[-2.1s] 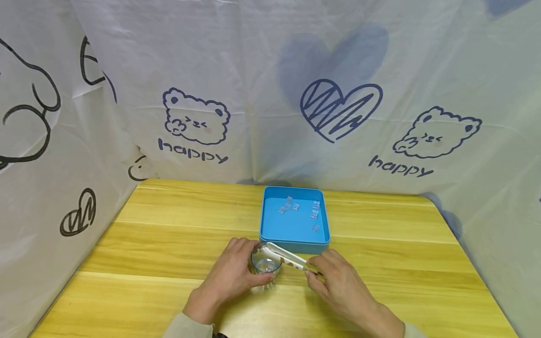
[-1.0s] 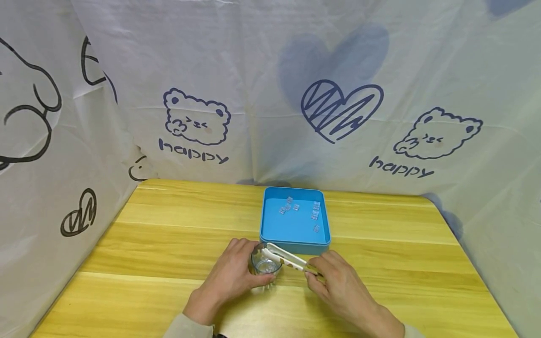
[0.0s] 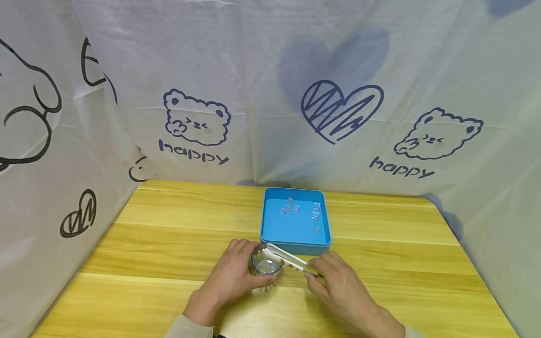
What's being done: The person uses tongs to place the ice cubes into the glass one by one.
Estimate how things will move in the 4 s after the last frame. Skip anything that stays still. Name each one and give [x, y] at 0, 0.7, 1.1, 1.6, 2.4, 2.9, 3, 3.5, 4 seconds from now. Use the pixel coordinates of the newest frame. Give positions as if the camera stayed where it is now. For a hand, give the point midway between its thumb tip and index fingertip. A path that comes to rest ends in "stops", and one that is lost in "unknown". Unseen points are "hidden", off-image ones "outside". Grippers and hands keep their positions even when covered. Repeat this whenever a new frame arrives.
white tongs with yellow handle: [294, 261] [295, 261] [294, 261] [323, 227] [327, 229] [324, 229] stops
right hand: [304, 267] [305, 267] [305, 267] [330, 235] [333, 238] [330, 239] stops

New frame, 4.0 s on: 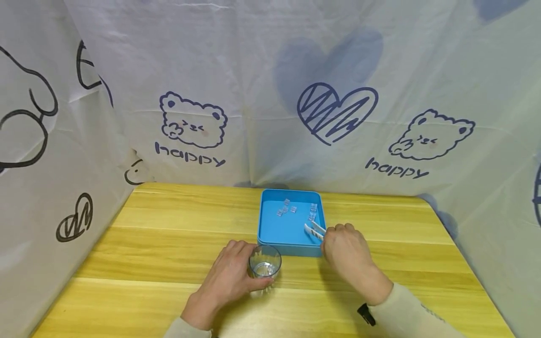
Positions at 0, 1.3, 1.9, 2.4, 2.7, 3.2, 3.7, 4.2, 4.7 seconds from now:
white tongs with yellow handle: [320, 232] [322, 235] [322, 237] [321, 237] [321, 235] [316, 236] [299, 254] [294, 263] [294, 264]
clear ice cube: hidden [307, 229] [306, 231] [306, 231] [304, 225] [295, 221] [273, 241] [266, 250] [266, 251]
right hand: [326, 241] [330, 244] [328, 246] [328, 246] [327, 245] [323, 245] [309, 260] [303, 269] [304, 270]

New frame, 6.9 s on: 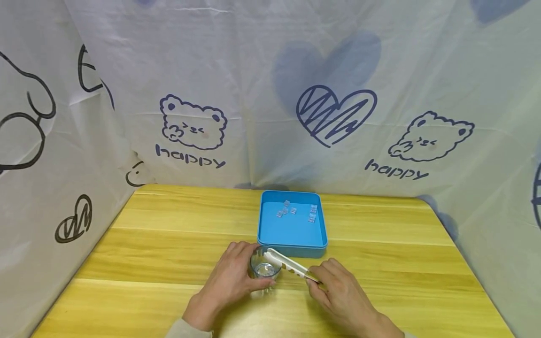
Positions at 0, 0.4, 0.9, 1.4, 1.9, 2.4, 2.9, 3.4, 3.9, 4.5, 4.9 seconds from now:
white tongs with yellow handle: [293, 266] [296, 261] [317, 224] [324, 216] [322, 216] [318, 216] [316, 223] [317, 227] stops
right hand: [303, 272] [306, 267] [325, 232] [329, 227] [327, 227] [322, 226] [320, 233] [324, 237] stops

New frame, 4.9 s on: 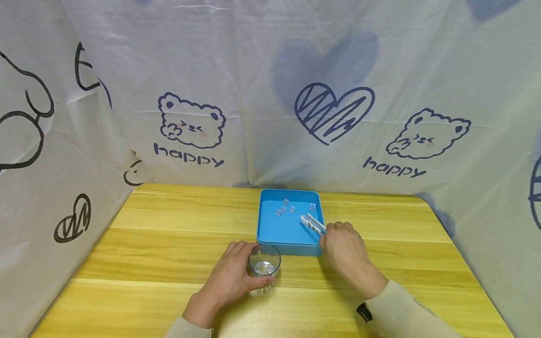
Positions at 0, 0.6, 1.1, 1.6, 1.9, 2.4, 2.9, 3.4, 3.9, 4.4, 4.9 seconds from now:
white tongs with yellow handle: [317, 226] [316, 226] [315, 227] [312, 231] [309, 237] [300, 251] [295, 263] stops
clear ice cube: [305, 217] [299, 213] [297, 213] [293, 215] [287, 220] [274, 236] [266, 248] [265, 254] [264, 268] hidden hidden
right hand: [324, 236] [323, 236] [322, 237] [322, 240] [321, 247] [312, 260] [307, 270] stops

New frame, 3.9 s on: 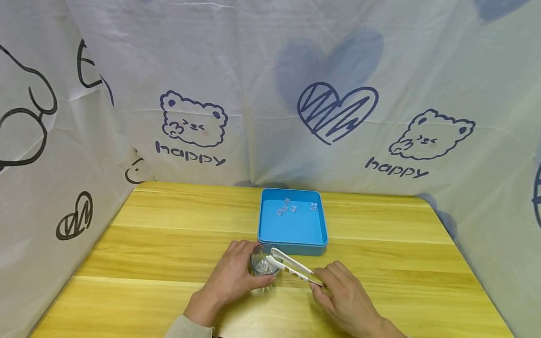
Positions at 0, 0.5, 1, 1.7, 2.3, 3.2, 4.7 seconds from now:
white tongs with yellow handle: [296, 267] [296, 267] [296, 265] [314, 228] [323, 209] [316, 210] [315, 211]
right hand: [307, 273] [307, 273] [307, 273] [322, 237] [328, 219] [320, 218] [319, 219]

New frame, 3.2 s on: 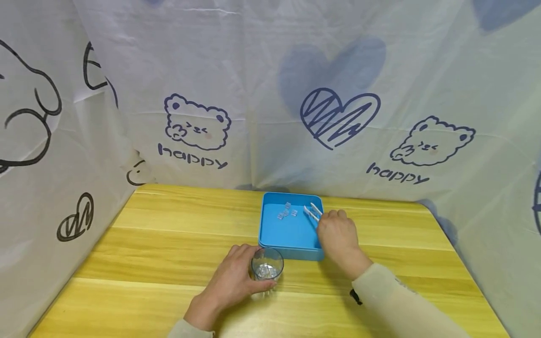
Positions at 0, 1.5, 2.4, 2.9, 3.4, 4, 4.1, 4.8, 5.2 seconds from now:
white tongs with yellow handle: [317, 214] [316, 215] [317, 217] [315, 213] [315, 212] [315, 214] [315, 214] [316, 222] [319, 225]
clear ice cube: [314, 210] [314, 210] [314, 210] [310, 206] [309, 206] [307, 205] [305, 205] [303, 212] [304, 213]
right hand: [322, 222] [320, 224] [318, 226] [320, 220] [320, 220] [320, 222] [320, 224] [323, 232] [327, 236]

